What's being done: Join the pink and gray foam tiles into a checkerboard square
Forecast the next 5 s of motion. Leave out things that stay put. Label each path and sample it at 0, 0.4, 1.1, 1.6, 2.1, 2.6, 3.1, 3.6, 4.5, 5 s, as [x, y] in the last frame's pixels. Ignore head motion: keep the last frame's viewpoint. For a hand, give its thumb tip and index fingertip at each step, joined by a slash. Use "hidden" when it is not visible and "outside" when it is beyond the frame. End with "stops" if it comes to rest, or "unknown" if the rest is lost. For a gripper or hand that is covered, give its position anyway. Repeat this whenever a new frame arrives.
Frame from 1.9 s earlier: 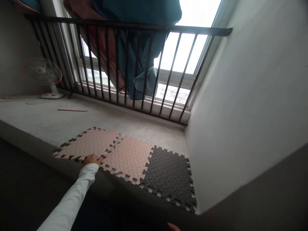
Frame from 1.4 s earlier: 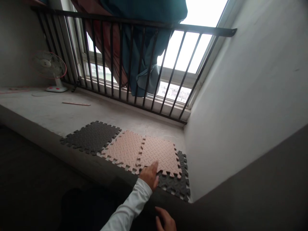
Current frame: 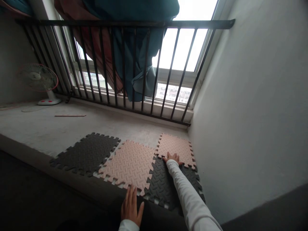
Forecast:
right hand: [163, 157]/[168, 152] [164, 152]/[168, 148] [166, 151]/[168, 147] [165, 151]/[167, 147] [163, 152]/[167, 147] [170, 159]/[177, 156] [175, 160]/[182, 156] [181, 160]/[188, 156] [155, 154]/[159, 149] [155, 152]/[159, 151]

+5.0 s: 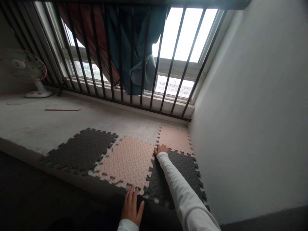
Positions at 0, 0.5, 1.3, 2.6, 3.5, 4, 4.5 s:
gray foam tile: [82, 150] [82, 150] [83, 150] [137, 130] [147, 130] [151, 131] [151, 131]
left hand: [141, 200]/[138, 188] [139, 200]/[138, 189] [80, 178]/[83, 171] [145, 140]/[144, 141] [154, 145]/[153, 145] [157, 147]/[156, 145] [154, 145]/[149, 140]
right hand: [155, 149]/[158, 147] [158, 155]/[162, 148] unknown

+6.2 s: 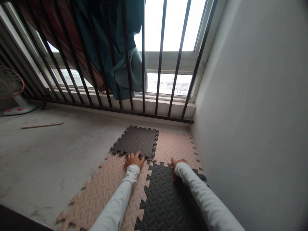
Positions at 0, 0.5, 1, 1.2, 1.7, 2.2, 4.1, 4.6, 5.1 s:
left hand: [143, 157]/[139, 152] [143, 159]/[140, 153] [143, 159]/[140, 153] [144, 159]/[140, 154] [144, 160]/[144, 154] [154, 170]/[152, 160] [127, 159]/[124, 152] [123, 164]/[117, 157] unknown

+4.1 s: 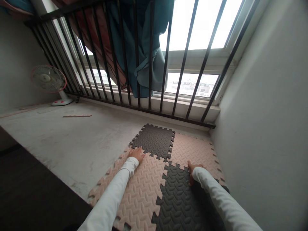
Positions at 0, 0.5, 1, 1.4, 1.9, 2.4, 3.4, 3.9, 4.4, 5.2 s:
left hand: [143, 155]/[141, 148] [139, 159]/[134, 151] unknown

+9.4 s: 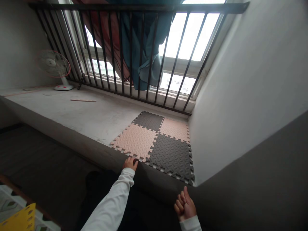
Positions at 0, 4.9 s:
pink foam tile: [135, 141] [116, 142]
left hand: [136, 161]/[135, 160] [122, 156]/[120, 156]
right hand: [185, 185]/[185, 201] [175, 152]/[176, 154]

